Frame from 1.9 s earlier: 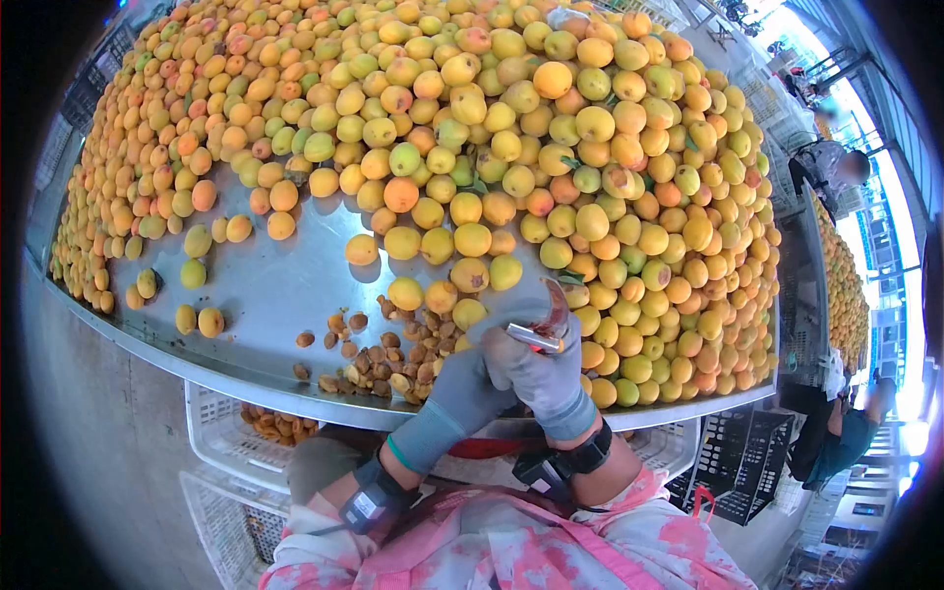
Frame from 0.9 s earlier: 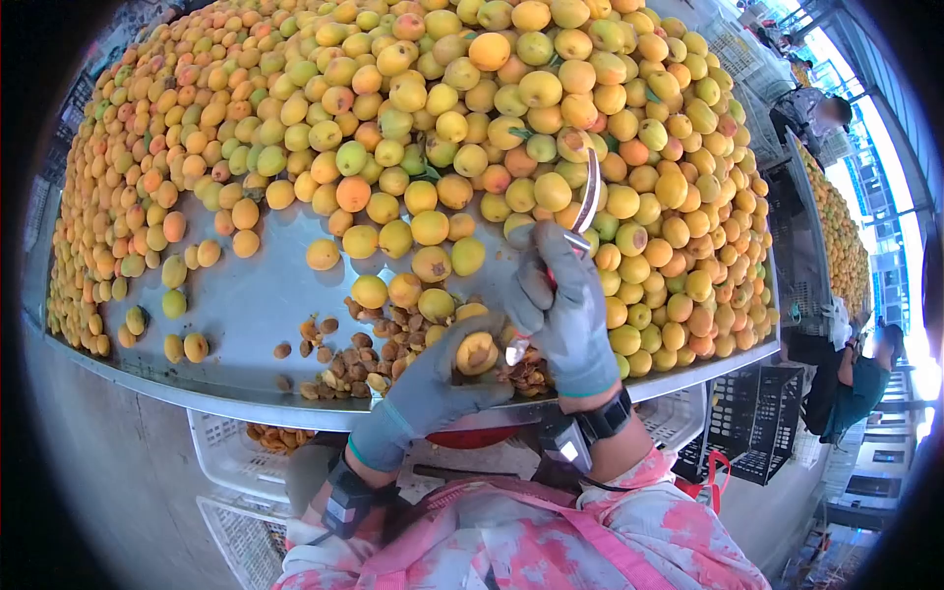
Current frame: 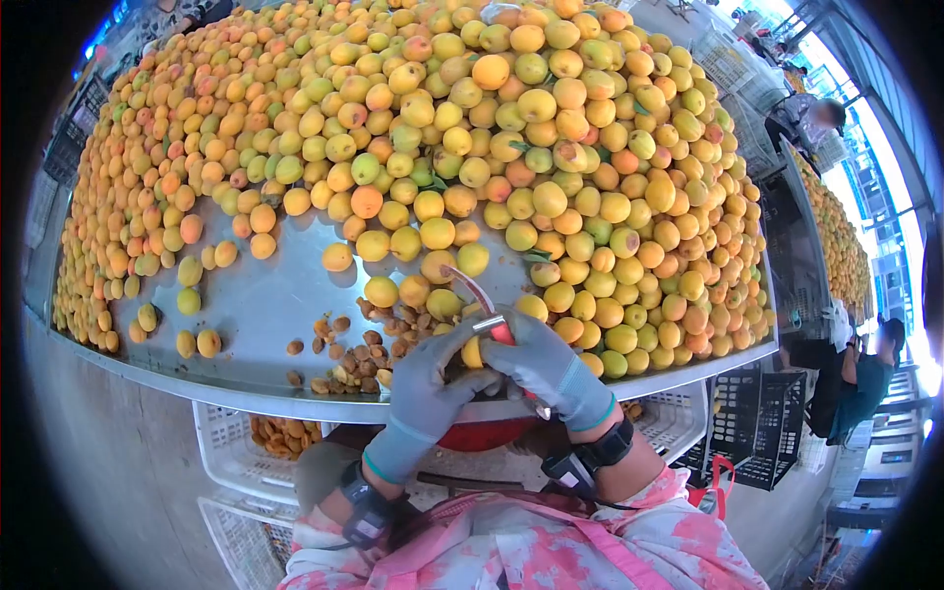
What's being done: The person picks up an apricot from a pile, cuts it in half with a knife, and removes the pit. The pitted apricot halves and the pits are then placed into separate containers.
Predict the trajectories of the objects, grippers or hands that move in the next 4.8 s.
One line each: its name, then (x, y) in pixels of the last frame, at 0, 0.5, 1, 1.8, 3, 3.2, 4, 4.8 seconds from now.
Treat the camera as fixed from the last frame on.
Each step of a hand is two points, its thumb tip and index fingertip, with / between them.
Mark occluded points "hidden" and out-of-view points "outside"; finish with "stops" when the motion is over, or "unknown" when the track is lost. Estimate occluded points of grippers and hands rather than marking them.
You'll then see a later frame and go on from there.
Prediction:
red-handled curved knife: (493, 323) (500, 320) (495, 307) (437, 296) (534, 289) (517, 291) (491, 300) (510, 302)
orange-yellow cut apricot: (474, 351) (475, 346) (421, 337) (246, 445) hidden hidden hidden hidden
greenish-yellow apricot: (444, 305) (444, 305) (444, 305) (444, 305) (467, 314) (468, 305) (459, 323) (457, 309)
left hand: (487, 381)/(472, 321) (490, 364)/(477, 313) (438, 356)/(422, 310) (253, 440)/(239, 429) (465, 322)/(463, 280) (465, 319)/(467, 277) (468, 341)/(460, 294) (461, 327)/(458, 279)
right hand: (484, 345)/(476, 319) (489, 345)/(483, 325) (484, 333)/(485, 323) (435, 317)/(446, 273) (543, 294)/(510, 285) (527, 304)/(506, 269) (489, 315)/(484, 282) (518, 311)/(493, 300)

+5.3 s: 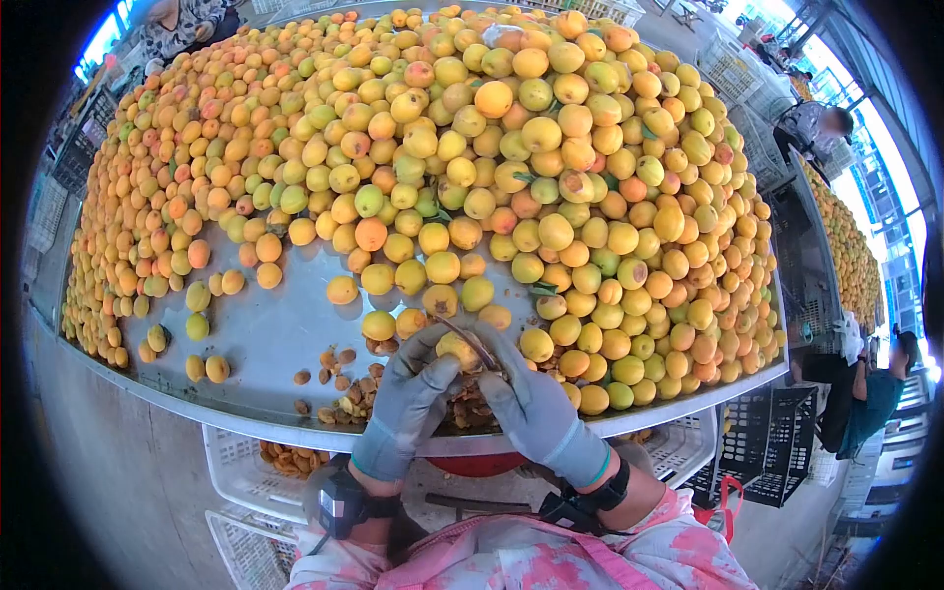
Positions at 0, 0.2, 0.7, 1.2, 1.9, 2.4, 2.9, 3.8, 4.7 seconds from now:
red-handled curved knife: (493, 367) (490, 371) (487, 368) (482, 373) (474, 373) (471, 369) (468, 371) stops
left hand: (446, 361)/(454, 321) (454, 363)/(460, 331) (451, 364)/(465, 335) (458, 366)/(466, 343) (452, 365)/(452, 331) (452, 360)/(446, 328) (455, 368)/(446, 328) (468, 370)/(461, 337) (469, 369)/(462, 349)
right hand: (485, 383)/(495, 323) (479, 387)/(492, 327) (479, 389)/(494, 323) (472, 396)/(485, 326) (458, 392)/(471, 329) (460, 391)/(470, 330) (457, 397)/(470, 329) (474, 403)/(476, 342) (460, 400)/(466, 327)

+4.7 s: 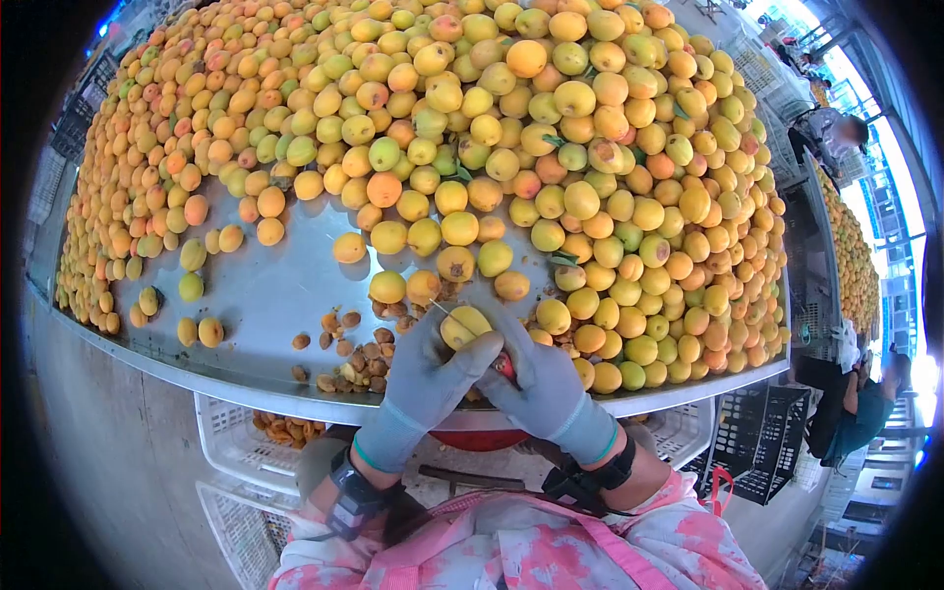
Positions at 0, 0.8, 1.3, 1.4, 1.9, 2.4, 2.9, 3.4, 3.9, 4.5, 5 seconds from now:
red-handled curved knife: (490, 348) (506, 386) (512, 368) (513, 365) (501, 354) (501, 366) (516, 386) (518, 362) (513, 351) stops
greenish-yellow apricot: (465, 329) (479, 378) (491, 352) (490, 349) (478, 345) (471, 345) (486, 375) (492, 348) (485, 338) stops
left hand: (493, 339)/(483, 317) (508, 390)/(518, 377) (498, 370)/(498, 340) (499, 359)/(497, 329) (487, 357)/(486, 326) (499, 352)/(489, 322) (506, 381)/(514, 369) (508, 368)/(509, 338) (497, 355)/(494, 328) (499, 361)/(491, 323) (499, 365)/(489, 328)
right hand: (477, 372)/(489, 293) (480, 431)/(459, 341) (486, 403)/(472, 322) (488, 397)/(480, 310) (496, 385)/(483, 318) (485, 392)/(482, 302) (514, 416)/(478, 337) (501, 386)/(489, 309) (501, 379)/(493, 298) (499, 377)/(491, 299) (497, 380)/(489, 305)

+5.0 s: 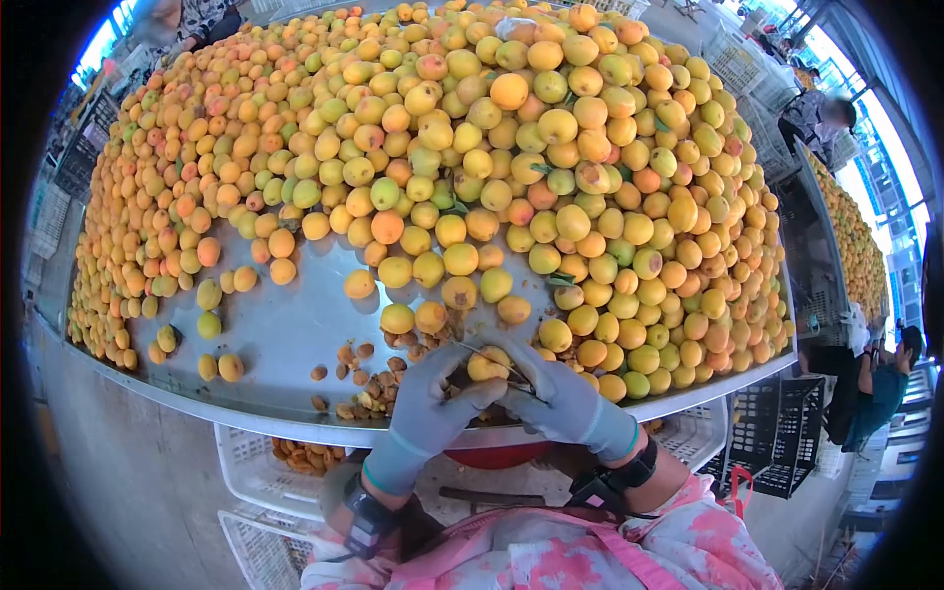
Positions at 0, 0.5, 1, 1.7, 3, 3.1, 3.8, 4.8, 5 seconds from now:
red-handled curved knife: (513, 376) (514, 382) (515, 386) (506, 413) (587, 404) (595, 402) (588, 361) (497, 377) (493, 372)
greenish-yellow apricot: (488, 364) (488, 368) (485, 366) (484, 402) (476, 364) (463, 357) (457, 353) stops
left hand: (502, 383)/(491, 350) (504, 388)/(492, 353) (506, 390)/(491, 360) (510, 412)/(508, 381) (470, 371)/(473, 333) (444, 355)/(467, 325) (425, 346)/(463, 333) stops
right hand: (502, 397)/(490, 329) (506, 406)/(501, 334) (502, 400)/(504, 330) (490, 442)/(474, 361) (519, 420)/(520, 331) (560, 369)/(572, 288) (564, 343)/(588, 280) (480, 393)/(500, 310) (478, 387)/(492, 314)

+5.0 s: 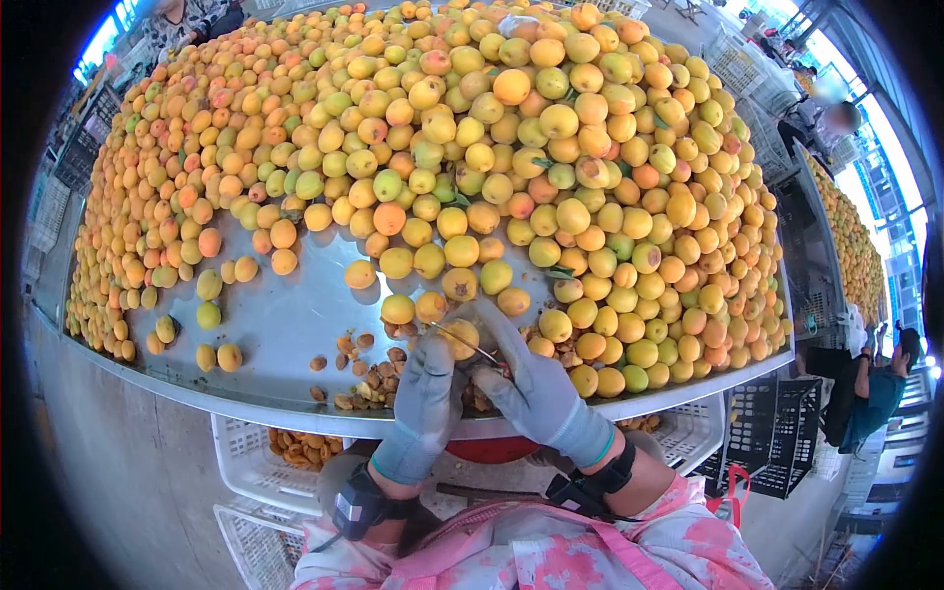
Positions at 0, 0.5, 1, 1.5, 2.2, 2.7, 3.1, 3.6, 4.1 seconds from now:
red-handled curved knife: (494, 360) (494, 364) (493, 380) (503, 372) (504, 352) (670, 309) (638, 318) (627, 303) (568, 293)
greenish-yellow apricot: (457, 339) (463, 344) (462, 355) (472, 353) (477, 336) (495, 352) (497, 364) (497, 373) (494, 377)
left hand: (423, 337)/(465, 315) (454, 347)/(467, 328) (482, 358)/(477, 341) (483, 363)/(481, 339) (478, 341)/(484, 326) (484, 355)/(503, 326) (493, 370)/(501, 330) (471, 342)/(521, 346) (506, 379)/(488, 338)
right hand: (478, 375)/(493, 302) (479, 381)/(489, 309) (474, 394)/(484, 321) (485, 388)/(493, 316) (488, 367)/(498, 303) (663, 277)/(641, 251) (610, 293)/(595, 264) (605, 278)/(580, 295) (543, 276)/(528, 290)

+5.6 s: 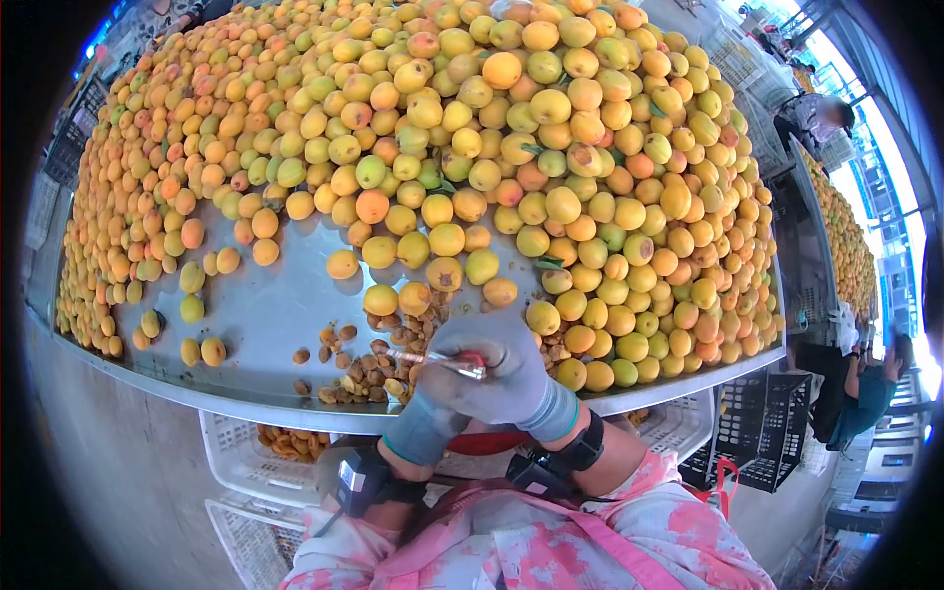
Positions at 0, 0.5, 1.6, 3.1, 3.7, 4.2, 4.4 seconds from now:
red-handled curved knife: (457, 364) (605, 300) (530, 313) (630, 305) (574, 335) (558, 292) (488, 367)
greenish-yellow apricot: hidden (483, 368) (428, 326) (497, 351) (486, 362) (487, 369) hidden
left hand: (496, 394)/(489, 357) (500, 371)/(503, 330) (387, 296)/(441, 286) (525, 363)/(521, 333) (523, 377)/(521, 354) (522, 384)/(520, 361) (519, 382)/(520, 350)
right hand: (438, 397)/(425, 349) (578, 276)/(562, 287) (515, 325)/(493, 299) (604, 288)/(578, 281) (520, 361)/(513, 322) (512, 316)/(496, 308) (464, 392)/(456, 354)

